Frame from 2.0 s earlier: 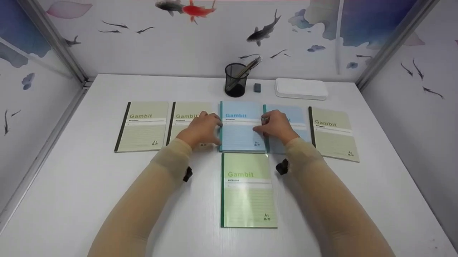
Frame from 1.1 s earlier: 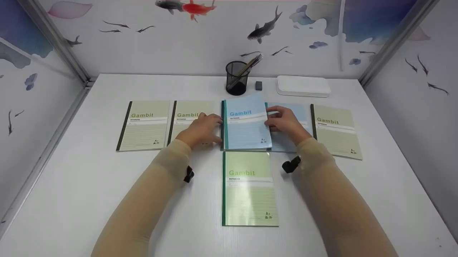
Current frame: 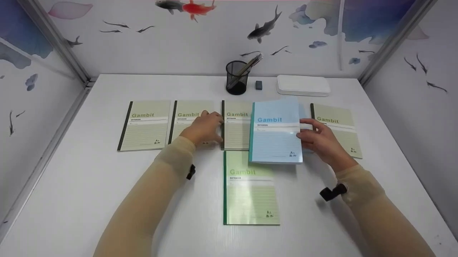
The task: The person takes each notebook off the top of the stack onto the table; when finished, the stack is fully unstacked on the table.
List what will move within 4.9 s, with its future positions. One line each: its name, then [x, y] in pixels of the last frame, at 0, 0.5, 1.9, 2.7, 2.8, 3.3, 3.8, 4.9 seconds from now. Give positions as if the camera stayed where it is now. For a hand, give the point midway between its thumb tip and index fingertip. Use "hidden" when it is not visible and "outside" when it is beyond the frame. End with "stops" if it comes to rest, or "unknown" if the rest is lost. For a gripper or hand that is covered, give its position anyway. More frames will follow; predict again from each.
blue Gambit notebook: [276, 130] [293, 148] [306, 184] [305, 188] stops
left hand: [227, 132] [227, 132] [226, 132] [227, 133] [226, 132] [227, 132] [227, 132] [227, 122]
right hand: [300, 129] [315, 145] [328, 180] [325, 182] [325, 181] [285, 148] [266, 130] [265, 130]

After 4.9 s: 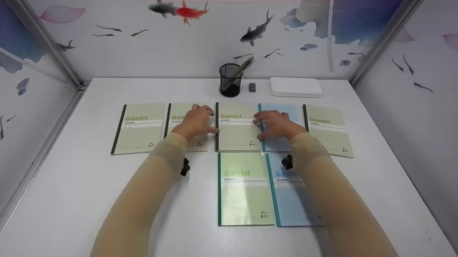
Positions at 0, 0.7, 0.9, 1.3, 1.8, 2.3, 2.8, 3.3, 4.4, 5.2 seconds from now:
beige Gambit notebook: [238, 126] [238, 126] [239, 124] [239, 123] [240, 123] [236, 120] [221, 122] [201, 151] [188, 186] [186, 189]
left hand: [221, 124] [223, 123] [222, 121] [222, 118] [223, 115] [219, 111] [201, 117] [181, 142] [170, 176] [171, 181]

